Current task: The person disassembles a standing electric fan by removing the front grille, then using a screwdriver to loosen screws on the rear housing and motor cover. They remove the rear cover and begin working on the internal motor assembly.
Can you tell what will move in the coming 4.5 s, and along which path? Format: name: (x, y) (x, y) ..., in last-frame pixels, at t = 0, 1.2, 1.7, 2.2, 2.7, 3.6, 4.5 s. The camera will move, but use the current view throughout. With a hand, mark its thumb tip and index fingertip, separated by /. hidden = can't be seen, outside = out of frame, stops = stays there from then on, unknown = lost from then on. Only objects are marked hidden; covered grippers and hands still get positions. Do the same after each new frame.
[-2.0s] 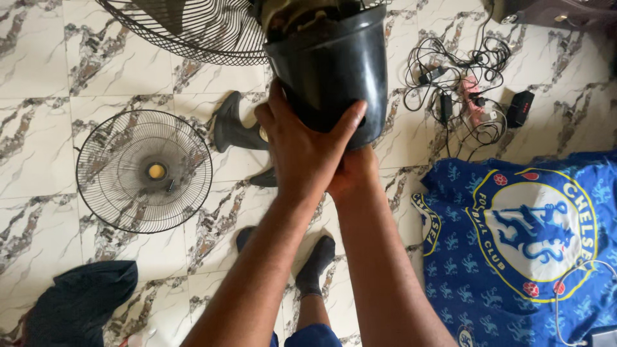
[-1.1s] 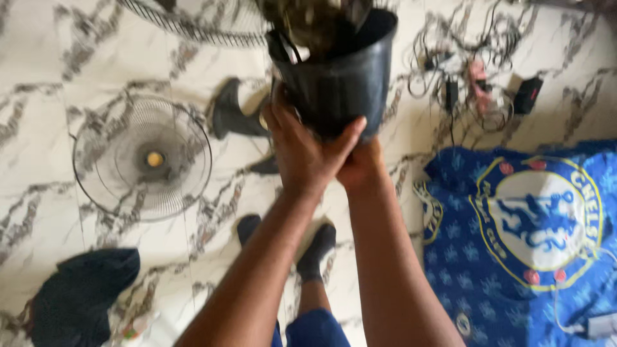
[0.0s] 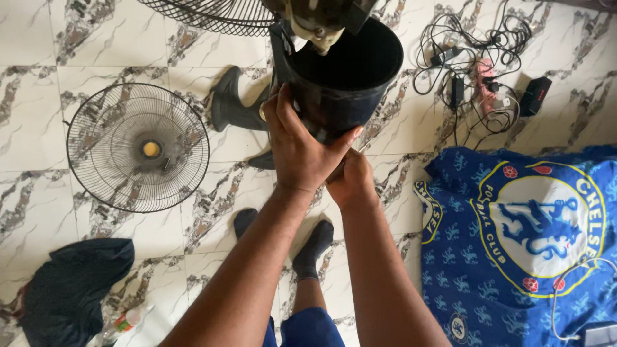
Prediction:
black plastic motor cover: (339, 79) (322, 92) (308, 97) (295, 96) (289, 94) (222, 107) (222, 107)
thin screwdriver: (335, 173) (333, 179) (330, 177) (328, 186) (324, 196) (205, 143) (184, 151)
left hand: (362, 126)/(286, 84) (349, 128)/(297, 76) (344, 136)/(301, 78) (334, 144)/(294, 85) (332, 139)/(271, 89) (187, 163)/(176, 160) (182, 176)/(176, 174)
right hand: (340, 139)/(323, 132) (342, 108)/(323, 97) (336, 111)/(319, 104) (329, 157)/(322, 158) (316, 181)/(309, 184) (190, 150)/(163, 147) (181, 162)/(180, 167)

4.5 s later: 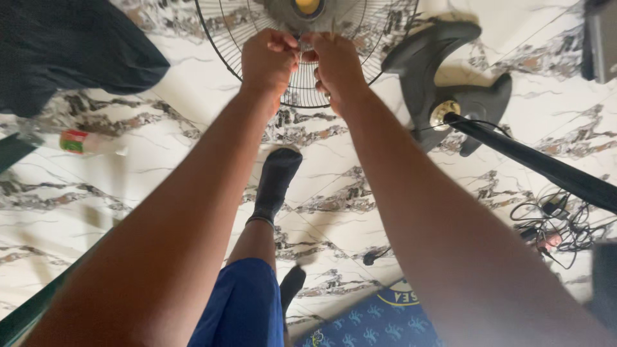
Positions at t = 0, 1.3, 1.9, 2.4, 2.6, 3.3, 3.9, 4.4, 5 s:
thin screwdriver: (333, 34) (334, 63) (377, 279) hidden hidden hidden hidden hidden hidden
left hand: (295, 54)/(294, 46) (296, 64)/(290, 66) (348, 204)/(354, 180) unknown
right hand: (317, 43)/(304, 42) (318, 69)/(320, 80) (378, 332)/(366, 279) unknown

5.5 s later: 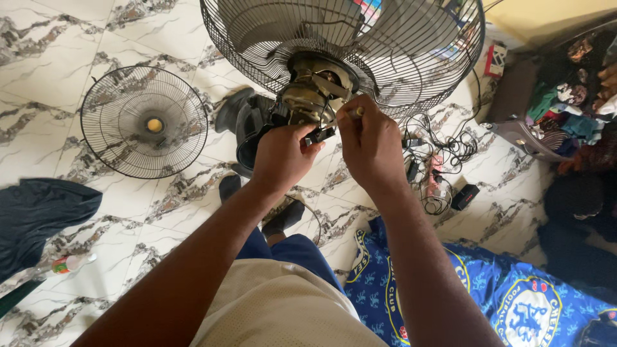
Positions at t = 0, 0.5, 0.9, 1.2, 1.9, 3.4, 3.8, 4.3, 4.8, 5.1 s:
thin screwdriver: (347, 116) (347, 116) (347, 115) (346, 118) (336, 122) (336, 129) (328, 127) (326, 131) (332, 131) (326, 129)
right hand: (345, 113)/(346, 112) (346, 114)/(347, 115) (344, 113)/(345, 115) (342, 115)/(343, 115) (341, 108)/(362, 107) (334, 120)/(356, 127) (329, 123)/(330, 115) (329, 121)/(334, 119) (335, 120)/(351, 113) (335, 128)/(331, 112)

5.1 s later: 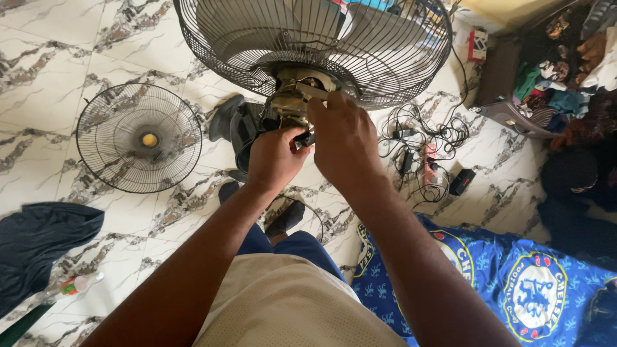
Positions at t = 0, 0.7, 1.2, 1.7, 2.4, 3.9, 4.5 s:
right hand: (321, 125)/(315, 110) (319, 131)/(324, 115) (321, 120)/(326, 117) (319, 120)/(332, 119) (327, 125)/(332, 122) (320, 129)/(322, 108) (315, 117)/(326, 117)

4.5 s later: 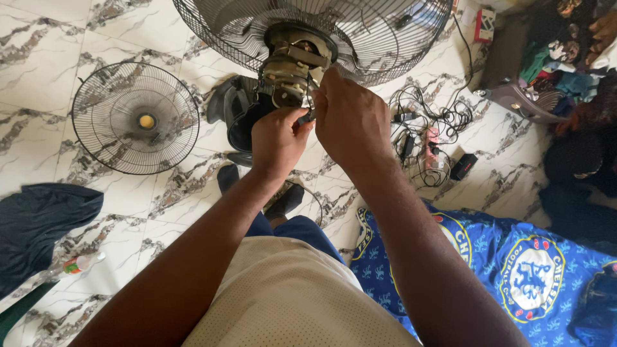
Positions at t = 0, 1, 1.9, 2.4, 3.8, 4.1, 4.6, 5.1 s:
thin screwdriver: (314, 102) (322, 102) (336, 101) (324, 100) (327, 94) (338, 98) (384, 77) (348, 70)
small black wired capacitor: (306, 117) (308, 116) (306, 109) (306, 104) (303, 98) (299, 104) (303, 110) (303, 110)
left hand: (313, 123)/(305, 111) (315, 126)/(303, 115) (313, 118)/(301, 110) (304, 118)/(302, 112) (306, 122)/(297, 101) (299, 118)/(291, 99) (265, 101)/(263, 90) (281, 76)/(274, 67)
right hand: (317, 91)/(329, 92) (321, 105)/(329, 98) (320, 106)/(332, 93) (305, 108)/(317, 97) (308, 101)/(322, 84) (326, 97)/(340, 88) (392, 65)/(385, 80) (365, 60)/(361, 68)

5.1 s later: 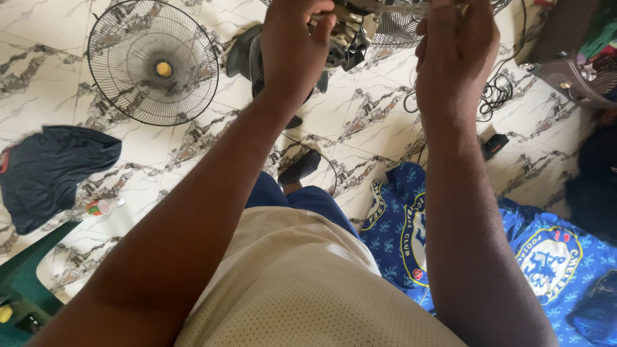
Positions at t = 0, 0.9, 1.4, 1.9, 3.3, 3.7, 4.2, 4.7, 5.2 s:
thin screwdriver: (419, 10) (370, 24) (347, 25) (331, 42) (323, 42) (319, 37) stops
left hand: (333, 16)/(328, 3) (313, 30)/(315, 31) (319, 31)/(317, 35) (316, 51)/(318, 55) (314, 51)/(317, 54) (313, 54)/(317, 57) (314, 52)/(317, 54) stops
right hand: outside/(434, 10) (383, 22)/(379, 23) (364, 15)/(369, 13) (337, 42)/(364, 42) (335, 41)/(351, 31) (317, 38)/(326, 23) (337, 34)/(338, 26) (332, 37)/(339, 24) (331, 37)/(334, 18)

